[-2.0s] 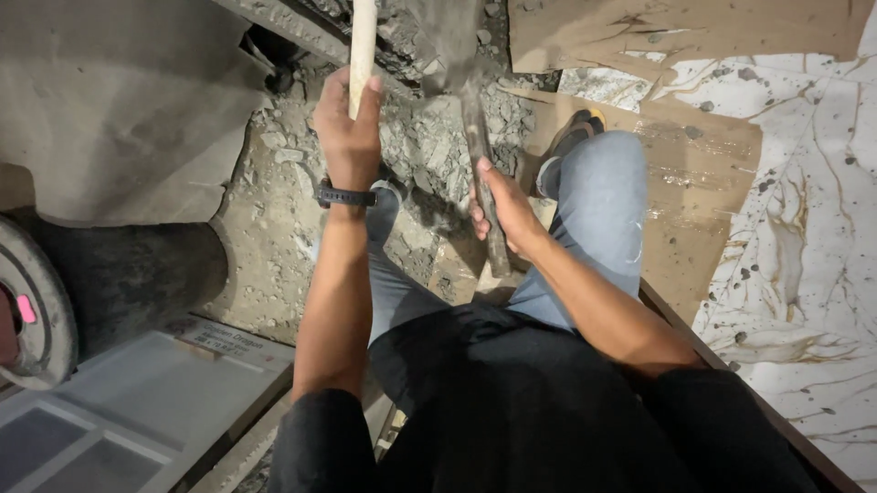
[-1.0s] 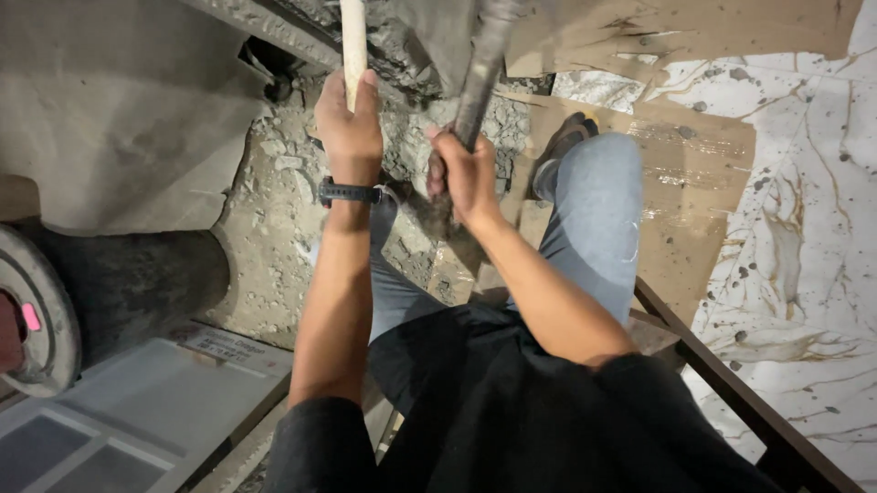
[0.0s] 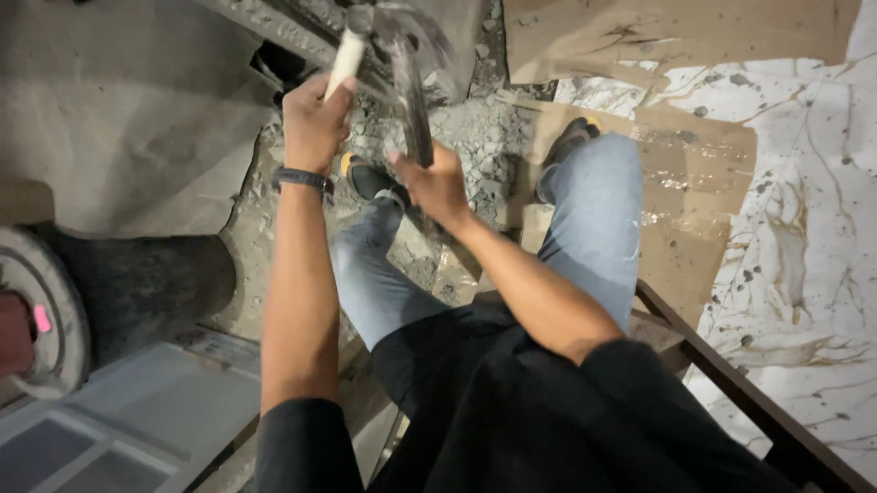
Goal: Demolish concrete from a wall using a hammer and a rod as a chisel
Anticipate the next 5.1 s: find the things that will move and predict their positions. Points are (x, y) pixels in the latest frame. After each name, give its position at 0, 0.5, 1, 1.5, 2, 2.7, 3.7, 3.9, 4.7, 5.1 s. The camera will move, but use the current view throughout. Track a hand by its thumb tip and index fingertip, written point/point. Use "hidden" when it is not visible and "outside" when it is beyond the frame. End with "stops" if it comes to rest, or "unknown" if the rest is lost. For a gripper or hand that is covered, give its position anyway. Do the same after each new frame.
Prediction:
metal claw hammer: (414, 110) (472, 133) (421, 118) (441, 110) (411, 147) (422, 127) (474, 116) (431, 114) (475, 130) (455, 126)
white chisel rod: (343, 71) (361, 81) (354, 67) (346, 66) (352, 69) (353, 72) (348, 67) (346, 62) (357, 82) (354, 72)
left hand: (346, 85)/(352, 85) (372, 105)/(367, 102) (357, 87)/(365, 96) (350, 87)/(357, 96) (353, 100)/(353, 115) (361, 93)/(364, 108) (352, 89)/(357, 98) (350, 85)/(356, 93) (365, 104)/(365, 104) (354, 94)/(361, 101)
right hand: (392, 161)/(404, 172) (438, 164)/(447, 185) (426, 142)/(407, 186) (445, 134)/(416, 171) (415, 166)/(401, 213) (430, 145)/(403, 192) (461, 138)/(422, 169) (444, 121)/(419, 165) (488, 136)/(451, 177) (456, 147)/(433, 183)

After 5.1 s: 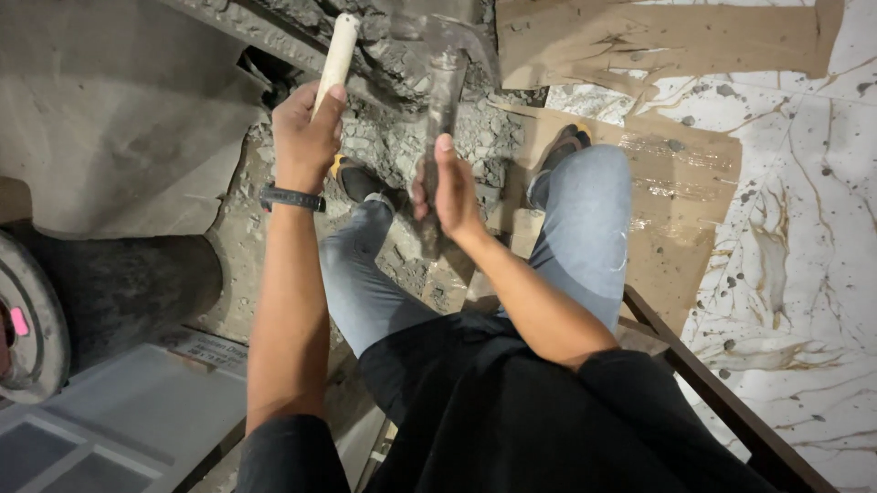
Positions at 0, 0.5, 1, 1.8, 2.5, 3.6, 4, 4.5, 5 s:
metal claw hammer: (440, 123) (401, 115) (403, 110) (393, 115) (440, 127) (459, 212) (426, 190) (385, 138) (375, 160)
white chisel rod: (334, 68) (327, 64) (324, 66) (319, 73) (326, 71) (346, 83) (348, 75) (371, 54) (373, 42)
left hand: (335, 92)/(343, 99) (331, 87)/(338, 94) (328, 88)/(334, 98) (324, 93)/(331, 106) (340, 99)/(334, 105) (351, 106)/(359, 88) (355, 101)/(355, 81) (380, 89)/(385, 67) (402, 86)/(393, 61)
right hand: (442, 145)/(419, 182) (421, 128)/(397, 171) (411, 113)/(391, 163) (409, 128)/(389, 166) (447, 141)/(414, 176) (478, 244)/(500, 231) (438, 221)/(456, 198) (399, 170)/(433, 131) (389, 195)/(419, 155)

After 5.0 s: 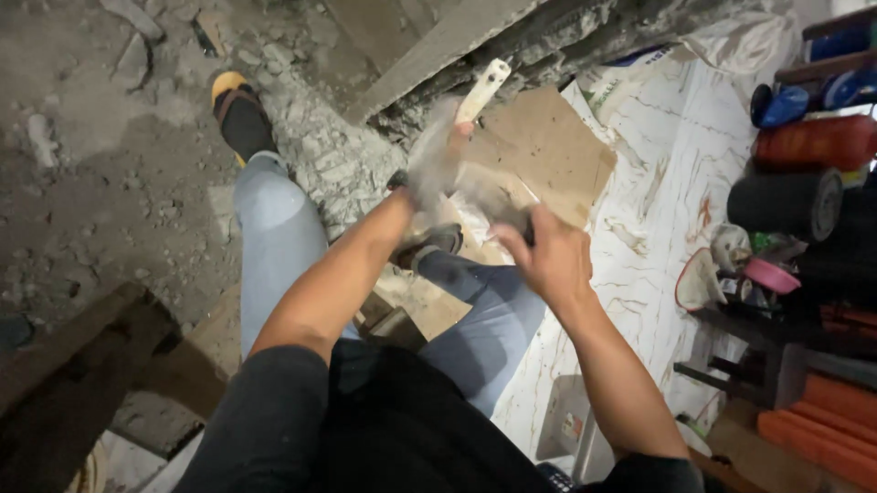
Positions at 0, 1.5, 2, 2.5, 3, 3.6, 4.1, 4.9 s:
metal claw hammer: (486, 199) (503, 182) (455, 247) (464, 228) (452, 257) (522, 157) (452, 263) (455, 271)
white chisel rod: (478, 96) (465, 90) (466, 94) (466, 95) (467, 94) (478, 89) (459, 101) (435, 115)
left hand: (469, 142)/(473, 119) (454, 117)/(457, 104) (451, 121)/(445, 104) (460, 125)/(456, 103) (455, 124)/(450, 102) (445, 111)/(459, 110) (441, 136)/(433, 120) (395, 141)/(406, 125)
right hand: (489, 236)/(527, 227) (512, 217)/(548, 211) (463, 269)/(510, 252) (474, 252)/(516, 234) (473, 262)/(512, 237) (518, 199)/(546, 210) (463, 291)/(481, 293) (446, 270)/(447, 278)

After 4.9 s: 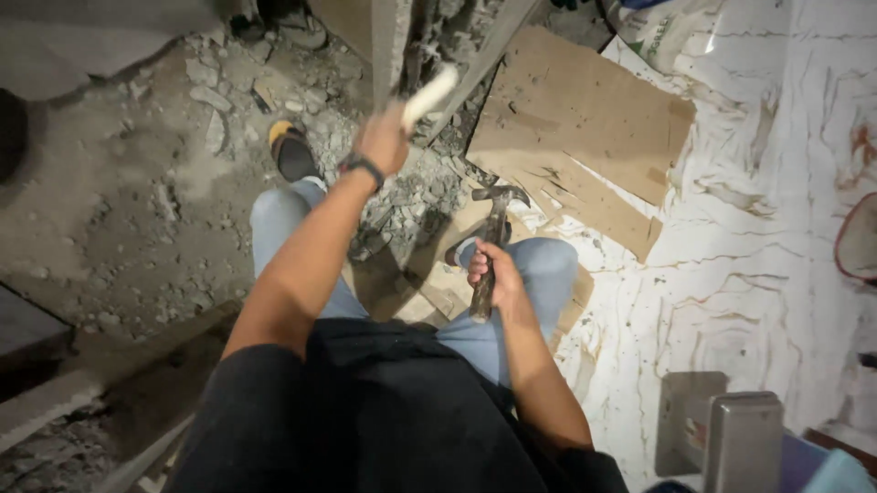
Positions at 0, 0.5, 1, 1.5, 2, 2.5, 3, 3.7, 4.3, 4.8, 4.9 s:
metal claw hammer: (491, 244) (488, 233) (464, 233) (444, 143) (493, 180) (500, 145) (472, 136) (488, 151) (524, 153) (480, 134) (469, 120)
white chisel rod: (426, 97) (413, 97) (416, 74) (421, 78) (424, 72) (430, 61) (418, 59) (415, 60) (424, 57) stops
left hand: (396, 130)/(402, 113) (399, 123)/(394, 101) (403, 105)/(398, 80) (406, 105)/(407, 89) (420, 105)/(410, 89) (427, 88)/(420, 100) (412, 84)/(407, 98) (412, 78)/(401, 99) stops
right hand: (482, 244)/(483, 251) (474, 242)/(477, 252) (444, 257)/(450, 260) (446, 173)/(455, 189) (469, 196)/(468, 206) (501, 158)/(461, 173) (471, 151)/(434, 163) (492, 162)/(453, 179) (502, 165)/(461, 167) (473, 151)/(439, 162) (463, 135)/(432, 156)

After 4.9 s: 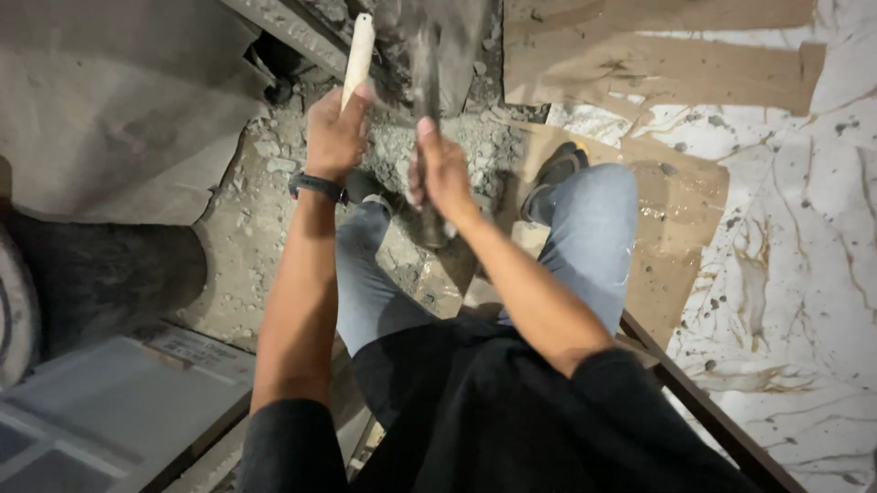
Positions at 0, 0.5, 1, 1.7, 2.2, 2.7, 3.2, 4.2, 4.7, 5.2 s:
metal claw hammer: (426, 110) (435, 141) (480, 122) (457, 136) (470, 160) (473, 150) (437, 124) (467, 138) (441, 131) (482, 130)
white chisel rod: (356, 66) (348, 65) (356, 68) (349, 77) (368, 166) (370, 90) (360, 73) (364, 98) (361, 93) (380, 99)
left hand: (362, 94)/(367, 115) (359, 94)/(362, 105) (359, 89)/(371, 108) (368, 101)/(365, 112) (375, 188)/(357, 175) (383, 111)/(370, 115) (374, 99)/(375, 110) (375, 119)/(363, 127) (373, 115)/(374, 124) (391, 123)/(376, 122)
right hand: (423, 131)/(411, 164) (431, 141)/(430, 180) (448, 153)/(434, 174) (451, 141)/(458, 183) (458, 163)/(468, 198) (466, 162)/(472, 196) (437, 140)/(436, 157) (461, 153)/(462, 181) (434, 147)/(441, 173) (481, 129)/(472, 168)

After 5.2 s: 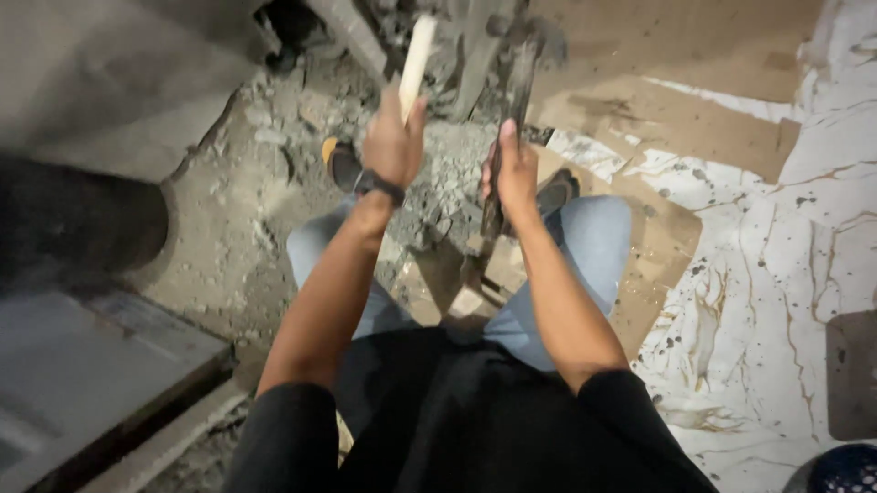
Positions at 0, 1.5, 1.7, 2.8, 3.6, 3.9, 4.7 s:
metal claw hammer: (511, 123) (499, 110) (509, 112) (496, 115) (498, 129) (504, 207) (512, 220)
white chisel rod: (412, 71) (404, 69) (404, 67) (399, 72) (432, 173) (365, 222) (351, 222)
left hand: (420, 98)/(403, 95) (406, 90)/(405, 113) (409, 88)/(403, 114) (396, 89)/(390, 119) (435, 188)/(422, 185) (374, 241)/(352, 240) (363, 239)/(344, 247)
right hand: (512, 122)/(493, 160) (500, 135)/(481, 160) (500, 144)/(474, 160) (486, 133)/(466, 167) (481, 136)/(482, 156) (484, 191)/(488, 196) (498, 205)/(500, 220)

